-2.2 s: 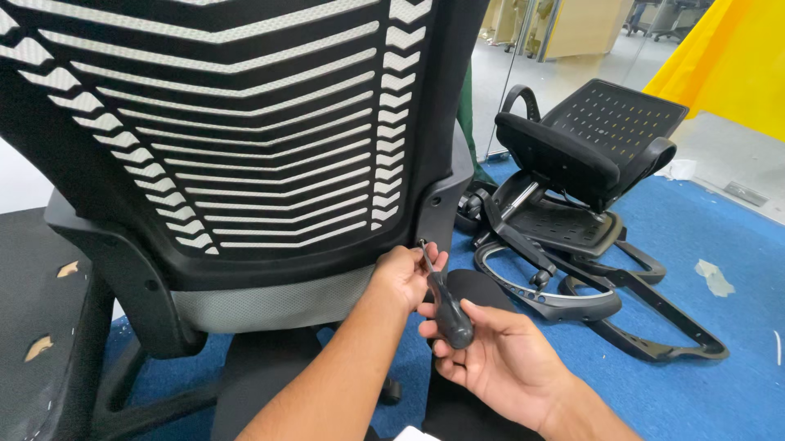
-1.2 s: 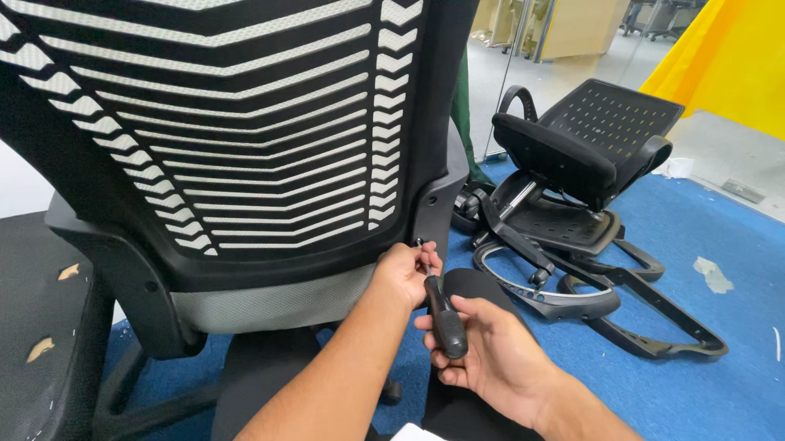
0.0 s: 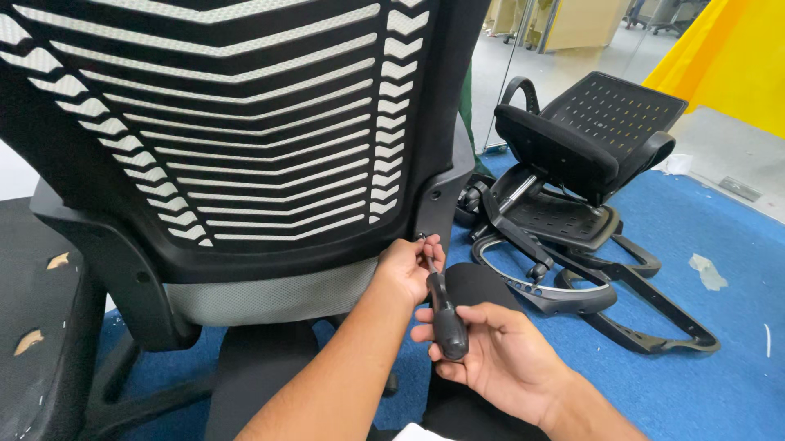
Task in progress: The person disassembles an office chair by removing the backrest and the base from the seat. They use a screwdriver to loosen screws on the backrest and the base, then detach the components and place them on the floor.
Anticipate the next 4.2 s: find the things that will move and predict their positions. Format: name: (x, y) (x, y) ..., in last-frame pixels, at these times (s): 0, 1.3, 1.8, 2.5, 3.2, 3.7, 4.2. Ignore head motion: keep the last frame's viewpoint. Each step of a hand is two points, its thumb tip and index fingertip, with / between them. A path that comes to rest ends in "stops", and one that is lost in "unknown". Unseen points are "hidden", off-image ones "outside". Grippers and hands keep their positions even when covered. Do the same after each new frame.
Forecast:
right hand: (462, 303)/(426, 319) (454, 276)/(414, 305) (464, 284)/(429, 304) (452, 290)/(424, 307) (457, 307)/(415, 313) (456, 283)/(423, 310) (452, 282)/(419, 309)

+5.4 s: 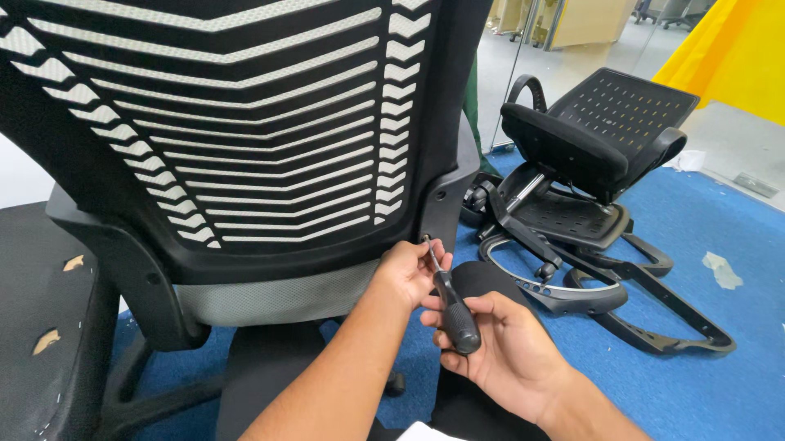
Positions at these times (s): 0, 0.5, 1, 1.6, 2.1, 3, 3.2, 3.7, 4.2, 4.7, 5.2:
black-handled screwdriver: (451, 304) (457, 300) (459, 310) (493, 263) (478, 110) (457, 122) (457, 119) (454, 110) (446, 112) (525, 107) (615, 243)
black slatted chair backrest: (258, 115) (258, 115) (258, 115) (258, 115) (269, 110) (273, 118) (268, 116) (268, 109) (257, 121) (380, 59) (531, 145)
left hand: (425, 244)/(434, 243) (424, 243)/(433, 241) (430, 245)/(438, 244) (426, 256)/(414, 246) (385, 230)/(395, 234) (422, 253)/(410, 224) (424, 264)/(406, 228) (392, 247)/(370, 231) (277, 263)/(277, 269) (241, 126)/(218, 101) (448, 126)/(439, 111)
right hand: (467, 299)/(430, 312) (473, 290)/(434, 307) (468, 299)/(435, 316) (470, 260)/(477, 277) (445, 125)/(452, 110) (424, 126)/(433, 135) (424, 124)/(432, 135) (421, 111)/(432, 126) (416, 110)/(425, 131) (477, 107)/(488, 95) (582, 228)/(573, 215)

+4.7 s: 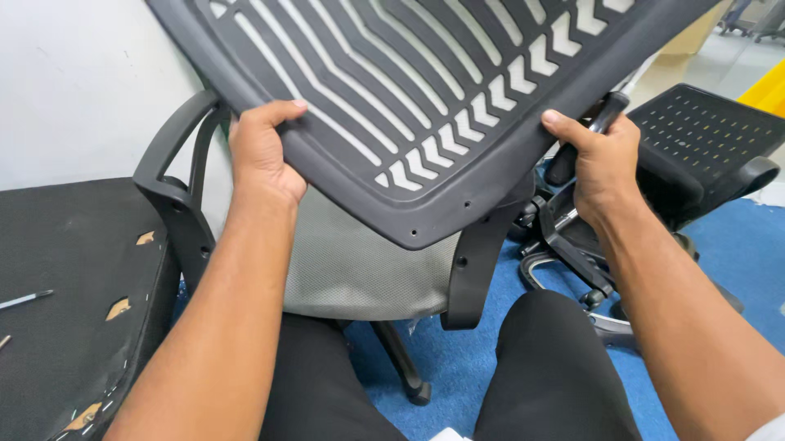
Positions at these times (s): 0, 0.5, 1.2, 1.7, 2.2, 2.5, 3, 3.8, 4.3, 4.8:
black-handled screwdriver: (606, 115) (687, 280) (762, 385) (753, 407) (734, 402) (693, 390) (534, 350) (463, 411) (466, 412) (457, 423)
black slatted chair backrest: (448, 49) (597, 157) (640, 276) (600, 306) (581, 276) (596, 325) stops
left hand: (296, 109)/(278, 81) (512, 129)/(505, 111) (561, 226)/(551, 216) (538, 265)/(527, 265) (569, 260)/(559, 266) (567, 293)/(558, 305) (448, 392)/(453, 398) (406, 440)/(407, 420) (396, 428)/(391, 420) (404, 418)/(398, 402)
right hand: (548, 111)/(564, 97) (648, 258)/(639, 240) (734, 360)/(718, 350) (726, 380)/(700, 368) (714, 375)/(688, 365) (673, 368)/(659, 364) (520, 346)/(518, 348) (448, 417)/(443, 416) (450, 413)/(446, 408) (438, 418)/(436, 424)

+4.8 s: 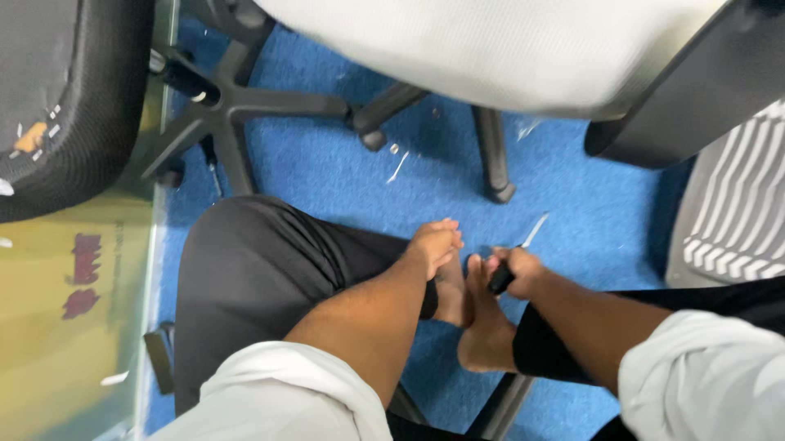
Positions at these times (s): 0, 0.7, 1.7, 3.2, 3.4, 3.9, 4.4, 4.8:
black-handled screwdriver: (514, 258) (467, 225) (452, 236) (554, 149) (656, 125) (784, 97) outside hidden
office chair with grey seat and armrests: (491, 49) (491, 49) (491, 49) outside outside outside outside outside
left hand: (461, 242)/(460, 222) (423, 197)/(429, 186) outside outside outside outside outside outside
right hand: (495, 247)/(490, 250) (447, 186)/(448, 211) (429, 223)/(439, 237) (516, 143)/(515, 173) (608, 106)/(598, 131) (716, 63)/(714, 102) outside outside

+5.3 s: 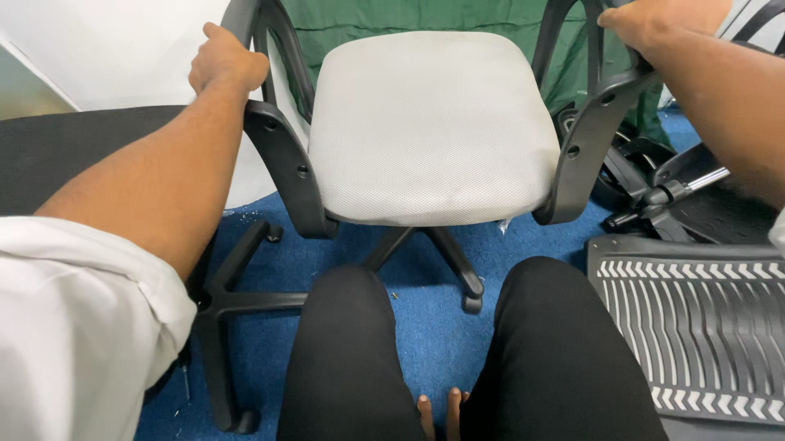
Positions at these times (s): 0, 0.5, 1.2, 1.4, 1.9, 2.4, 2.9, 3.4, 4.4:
black-handled screwdriver: (647, 3) (646, 1) (647, 7) (567, 65) (431, 337) (401, 354) (368, 357) (399, 361) (374, 359)
worn black chair seat on wheeled base: (61, 159) (61, 159) (61, 159) (61, 159) (61, 159) outside outside stops
left hand: (252, 68)/(214, 41) (257, 95)/(221, 57) (286, 77)/(227, 53) (268, 143)/(199, 93) outside outside/(7, 332) outside/(74, 427) outside outside
right hand: (604, 30)/(647, 19) (607, 36)/(649, 26) (631, 23)/outside (565, 78)/(583, 58) (396, 332)/(396, 334) (369, 361)/(372, 363) (340, 370)/(342, 369) (374, 374)/(376, 374) (345, 379)/(345, 376)

